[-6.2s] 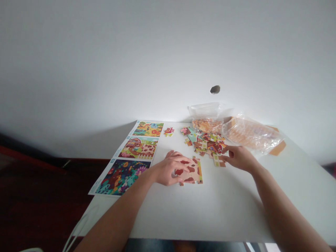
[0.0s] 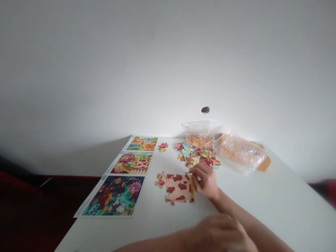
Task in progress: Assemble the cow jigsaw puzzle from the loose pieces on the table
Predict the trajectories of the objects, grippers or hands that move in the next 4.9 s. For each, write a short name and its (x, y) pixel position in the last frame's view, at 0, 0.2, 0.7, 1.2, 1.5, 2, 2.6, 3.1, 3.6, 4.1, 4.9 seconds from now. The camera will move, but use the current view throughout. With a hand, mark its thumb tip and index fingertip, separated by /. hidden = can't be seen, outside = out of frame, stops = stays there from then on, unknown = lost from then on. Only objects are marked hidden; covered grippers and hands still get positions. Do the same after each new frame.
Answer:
pale green and brown puzzle piece: (205, 179) (205, 179) (205, 179) (204, 178) (210, 176) (220, 182) stops
green and pink puzzle piece: hidden hidden hidden hidden hidden hidden (206, 166) (198, 175) (187, 175) (182, 178) (183, 187)
left hand: outside (183, 171)/(188, 174) (179, 185)/(183, 176) (179, 183)/(187, 179) (177, 184)/(186, 181) (179, 183)/(183, 183) (180, 184)/(184, 184) (181, 196)/(187, 183) (185, 174)/(181, 179) (179, 175)/(176, 181) (176, 179)/(182, 177)
right hand: (195, 173)/(190, 175) (207, 162)/(203, 162) (202, 167)/(199, 164) (198, 173)/(197, 162) (207, 175)/(200, 163) (204, 170)/(201, 162) (202, 167)/(203, 163) (196, 168)/(196, 167) (191, 174)/(191, 170) (192, 180)/(186, 174) (190, 183)/(189, 184)

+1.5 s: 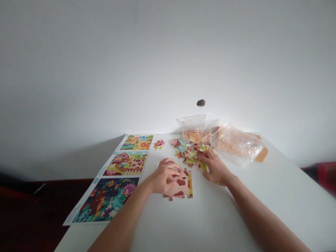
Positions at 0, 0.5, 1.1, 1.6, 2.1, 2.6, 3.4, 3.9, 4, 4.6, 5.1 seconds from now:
partly assembled cow puzzle section: (179, 185) (179, 185) (179, 185) (179, 185) (179, 185) (179, 185) (177, 185) (175, 181) (175, 180) (176, 178) (178, 177)
pale green and brown puzzle piece: (207, 172) (218, 179) stops
green and pink puzzle piece: hidden hidden (203, 162) (196, 172) (184, 173) (178, 176) (180, 186) (178, 190) (178, 190) (171, 199) (170, 197)
left hand: (174, 182)/(183, 179) (176, 181)/(180, 181) (177, 182)/(181, 181) (179, 195)/(184, 181) (181, 172)/(178, 177) (175, 174)/(173, 180) (173, 177)/(179, 174) (176, 170)/(180, 170) (176, 170)/(180, 170) (174, 177)/(183, 172) (176, 177)/(183, 172)
right hand: (205, 171)/(197, 159) (202, 165)/(199, 158) (199, 162)/(201, 159) (193, 164)/(193, 163) (188, 171)/(187, 167) (189, 177)/(183, 171) (187, 181)/(187, 181) (187, 186)/(186, 184) (186, 190)/(185, 185) (178, 207)/(174, 193) (176, 213)/(174, 193)

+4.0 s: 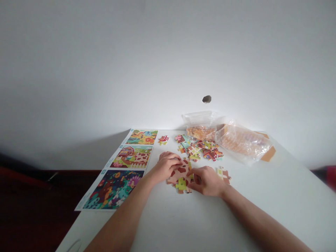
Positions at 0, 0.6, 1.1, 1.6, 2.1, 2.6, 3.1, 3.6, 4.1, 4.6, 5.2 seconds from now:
green and pink puzzle piece: (182, 185) (175, 192) (174, 191) (171, 191) (171, 192) (170, 192) (173, 185) (179, 171) (166, 174) (165, 174) (164, 179)
left hand: (180, 166)/(184, 166) (178, 172)/(187, 167) (180, 172)/(187, 167) (178, 170)/(185, 166) (175, 175)/(178, 170) (174, 167)/(178, 163) (177, 169)/(179, 166) (177, 160)/(180, 160) (169, 166)/(169, 168) (168, 166)/(167, 170) (170, 174)/(168, 172)
right hand: (190, 185)/(189, 180) (182, 200)/(178, 187) (180, 206)/(178, 187) (183, 198)/(180, 188) (186, 185)/(183, 177) (171, 210)/(174, 187) (180, 194)/(176, 184) (187, 179)/(184, 167) (180, 191)/(178, 170) (181, 190)/(179, 173) (182, 189)/(178, 175)

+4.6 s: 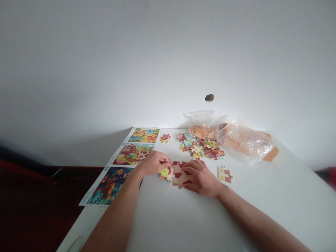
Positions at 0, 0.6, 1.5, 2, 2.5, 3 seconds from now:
green and pink puzzle piece: (166, 172) (165, 177) stops
left hand: (170, 164)/(169, 167) (172, 172)/(170, 170) (171, 171)/(173, 159) (171, 167)/(174, 159) (170, 160)/(171, 160) (175, 173)/(176, 164)
right hand: (183, 188)/(181, 171) (183, 187)/(180, 173) (184, 186)/(179, 177) (187, 180)/(182, 170) (196, 172)/(189, 172) (194, 172)/(192, 175)

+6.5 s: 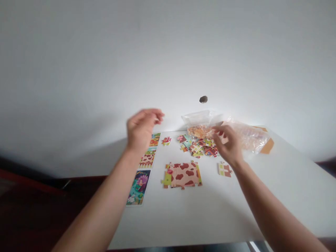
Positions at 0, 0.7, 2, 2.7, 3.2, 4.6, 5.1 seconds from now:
lime green puzzle piece: hidden hidden (208, 147) (189, 164) (190, 168) (193, 178) (194, 186)
left hand: (157, 119)/(161, 117) (181, 164)/(185, 163) (185, 174)/(190, 167) (184, 164)/(188, 154) (184, 166)/(186, 162) (182, 176)/(188, 165) (186, 174)/(194, 172)
right hand: (217, 137)/(212, 132) (198, 156)/(200, 152) (205, 149)/(202, 145) (191, 166)/(188, 157) (196, 169)/(189, 163) (196, 171)/(200, 173) (196, 179)/(198, 178)

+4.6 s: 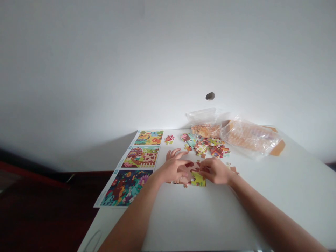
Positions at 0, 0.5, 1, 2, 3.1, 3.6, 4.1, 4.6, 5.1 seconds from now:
lime green puzzle piece: (198, 178) (199, 188) (199, 191) (200, 191) (199, 192) (207, 175) hidden hidden hidden
left hand: (186, 176)/(192, 165) (191, 175)/(199, 173) (192, 177)/(196, 172) (193, 179)/(195, 173) (189, 172)/(194, 171) (189, 172)/(193, 171) (187, 175)/(196, 169) (188, 177)/(196, 174) (187, 177)/(196, 173)
right hand: (201, 172)/(205, 174) (201, 181)/(203, 180) (200, 183)/(207, 182) (200, 182)/(206, 181) (199, 207)/(192, 188) (210, 173)/(206, 170) (215, 170)/(205, 166) (208, 161)/(203, 156) (206, 162)/(201, 155)

